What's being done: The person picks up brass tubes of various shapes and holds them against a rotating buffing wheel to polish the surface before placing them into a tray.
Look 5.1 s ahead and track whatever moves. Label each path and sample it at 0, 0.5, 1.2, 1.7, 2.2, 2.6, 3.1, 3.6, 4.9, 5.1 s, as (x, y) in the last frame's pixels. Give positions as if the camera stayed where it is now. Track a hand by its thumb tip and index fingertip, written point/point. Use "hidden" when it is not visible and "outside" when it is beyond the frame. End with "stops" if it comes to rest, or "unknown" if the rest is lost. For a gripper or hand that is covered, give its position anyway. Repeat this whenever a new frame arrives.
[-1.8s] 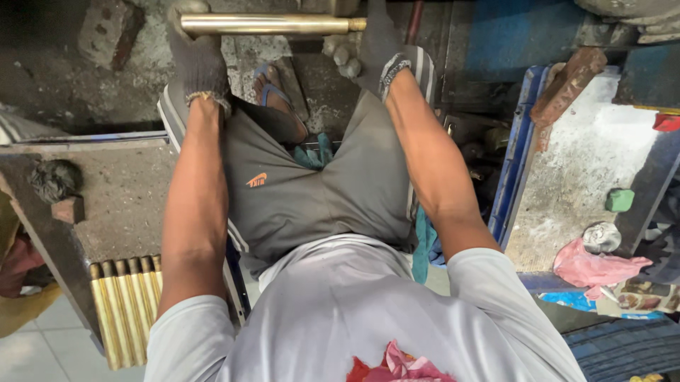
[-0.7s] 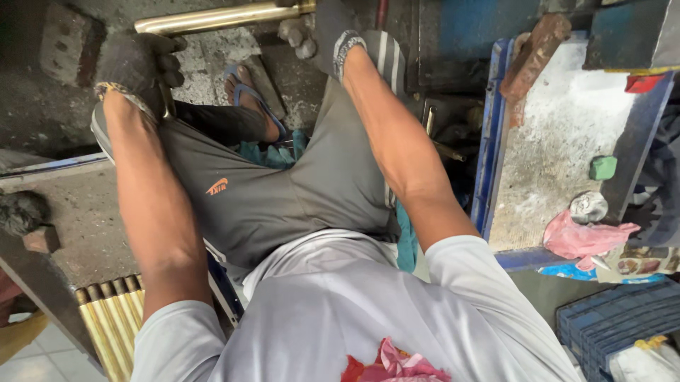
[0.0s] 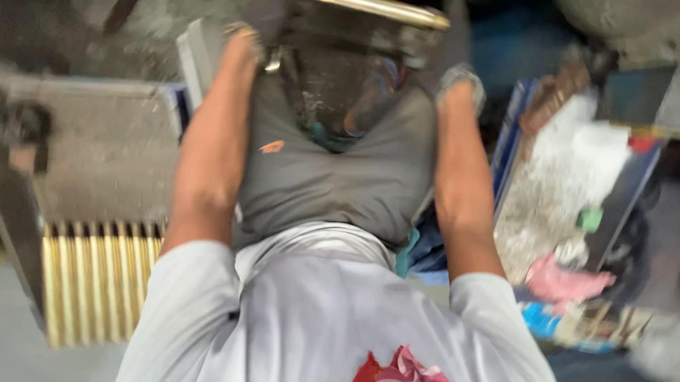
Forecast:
L-shaped brass tube: (377, 8) (413, 64) (366, 56) (405, 16) outside outside outside (398, 0) (391, 11) (383, 8)
left hand: outside (344, 116)/(348, 72) (300, 33)/(306, 30) outside/(322, 16) outside/(330, 7) outside/(328, 4) outside outside/(315, 2) outside/(306, 1) outside
right hand: (452, 5)/(425, 21) (366, 87)/(351, 66) (376, 141)/(383, 105) (473, 53)/(466, 23) (480, 20)/outside (472, 27)/(479, 4) (471, 13)/outside (461, 20)/(467, 8) (437, 19)/(456, 11) (434, 18)/(446, 8)

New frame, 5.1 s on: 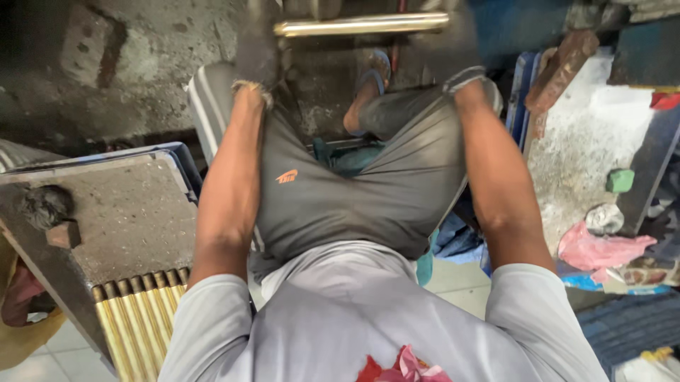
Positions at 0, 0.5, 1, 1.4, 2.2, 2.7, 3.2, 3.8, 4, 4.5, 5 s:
L-shaped brass tube: (363, 24) (370, 13) (322, 15) (378, 20) (365, 92) outside (617, 208) (537, 180) (517, 173) stops
L-shaped brass tube: (207, 292) (207, 292) (207, 292) (207, 292) (207, 292) (207, 292) (207, 292) (207, 292) (207, 292) (206, 283) (223, 277)
left hand: (259, 10)/(269, 16) outside/(285, 25) outside/(239, 26) outside/(298, 39) outside/(222, 18) (497, 205)/(531, 169) (204, 131)/(199, 123) (146, 196)/(135, 196) (142, 253)/(132, 255) (191, 281)/(184, 288) (206, 277)/(212, 280)
right hand: (419, 24)/(430, 12) (419, 25)/(437, 9) (383, 30)/(385, 16) (442, 16)/(438, 8) (396, 163)/(387, 108) (670, 221)/(662, 203) unknown

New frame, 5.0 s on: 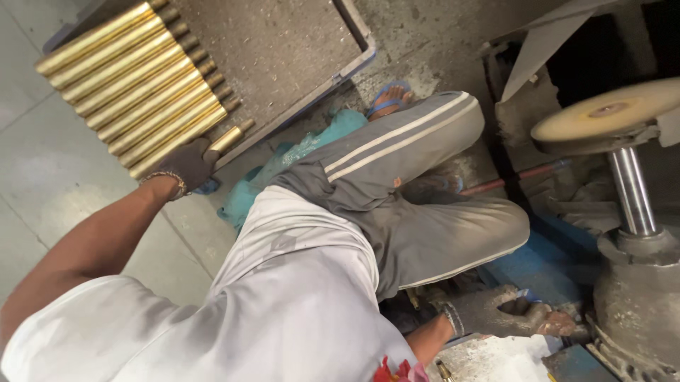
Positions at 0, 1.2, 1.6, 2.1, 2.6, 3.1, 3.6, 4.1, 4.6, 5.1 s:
L-shaped brass tube: (204, 154) (456, 194) (479, 186) (508, 139) (504, 102) (499, 98) (522, 122) (521, 116) (521, 115) (526, 169)
left hand: (215, 150)/(209, 153) (416, 176)/(423, 171) (451, 139)/(472, 122) (513, 84)/(522, 68) (496, 52)/(510, 38) (510, 33)/(512, 29) (537, 70)/(536, 69) (513, 70)/(514, 71) (514, 67)/(511, 68) (520, 112)/(536, 102)
right hand: (524, 297)/(531, 309) (583, 259)/(564, 247) (511, 213)/(516, 235) (598, 228)/(553, 203) (586, 182)/(526, 165) (579, 173)/(526, 158) (587, 197)/(566, 183) (594, 189)/(562, 178) (587, 190)/(567, 180) (583, 235)/(564, 224)

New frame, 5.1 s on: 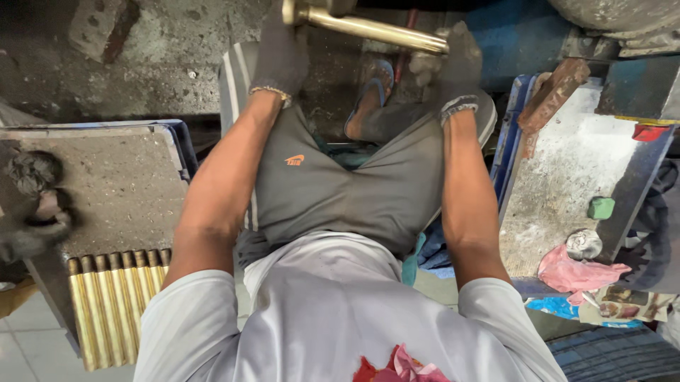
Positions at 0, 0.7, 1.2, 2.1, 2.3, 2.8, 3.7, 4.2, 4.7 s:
L-shaped brass tube: (376, 31) (394, 31) (400, 23) (390, 17) (386, 18) (374, 37) (319, 24) (326, 22) (359, 28)
left hand: (299, 24)/(295, 4) (322, 24)/(317, 7) (327, 19)/(316, 19) (316, 10)/(319, 36) (312, 9)/(313, 28) (298, 35)/(296, 36) (244, 11)/(246, 20) (252, 11)/(253, 15) (282, 1)/(279, 2)
right hand: (462, 21)/(442, 32) (481, 20)/(458, 32) outside/(471, 11) outside/(461, 5) outside/(454, 8) (459, 18)/(444, 24) (396, 9)/(373, 34) (409, 4)/(393, 33) (438, 10)/(416, 28)

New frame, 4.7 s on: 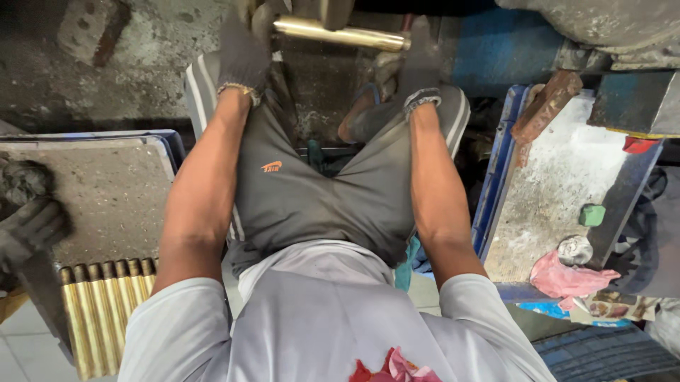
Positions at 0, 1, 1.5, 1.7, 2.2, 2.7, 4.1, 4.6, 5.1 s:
L-shaped brass tube: (341, 34) (280, 30) (283, 35) (293, 29) (280, 40) (327, 24) (273, 181) (274, 178) (298, 144)
left hand: (260, 4)/(258, 6) (216, 22)/outside (216, 9)/(214, 9) (223, 3)/(222, 6) (216, 10)/(217, 21) (261, 20)/(260, 15) unknown
right hand: (421, 17)/(400, 35) (366, 5)/(345, 32) (370, 15)/(349, 40) (377, 13)/(359, 36) (361, 22)/(342, 49) (410, 23)/(390, 41) (287, 283)/(295, 225) (285, 280)/(293, 220) (333, 209)/(350, 177)

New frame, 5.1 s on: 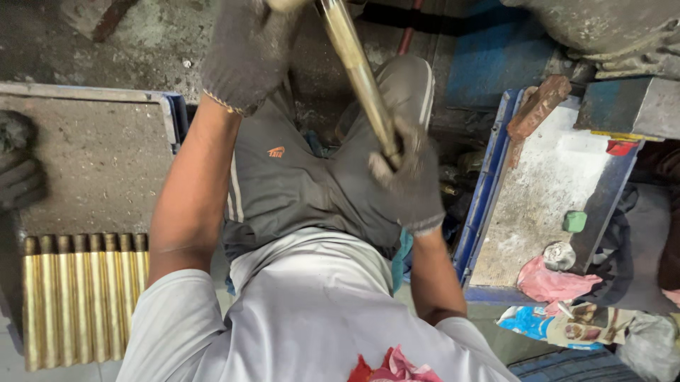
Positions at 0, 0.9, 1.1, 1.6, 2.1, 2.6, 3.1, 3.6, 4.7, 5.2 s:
L-shaped brass tube: (359, 76) (380, 16) (357, 10) (390, 23) (371, 17) (357, 16) (369, 24) (364, 21) (364, 25) (328, 51)
left hand: (291, 17)/outside (318, 16)/outside (296, 11)/outside (328, 15)/outside outside outside (310, 34)/outside (300, 6)/(303, 17) outside/(311, 16) (239, 11)/outside
right hand: (378, 152)/(399, 120) (429, 28)/(439, 21) (407, 22)/(422, 13) (436, 32)/(443, 23) (420, 23)/(426, 15) (410, 18)/(418, 15) (413, 21)/(427, 17) (403, 26)/(414, 25) (409, 20)/(415, 21) (378, 92)/(393, 62)

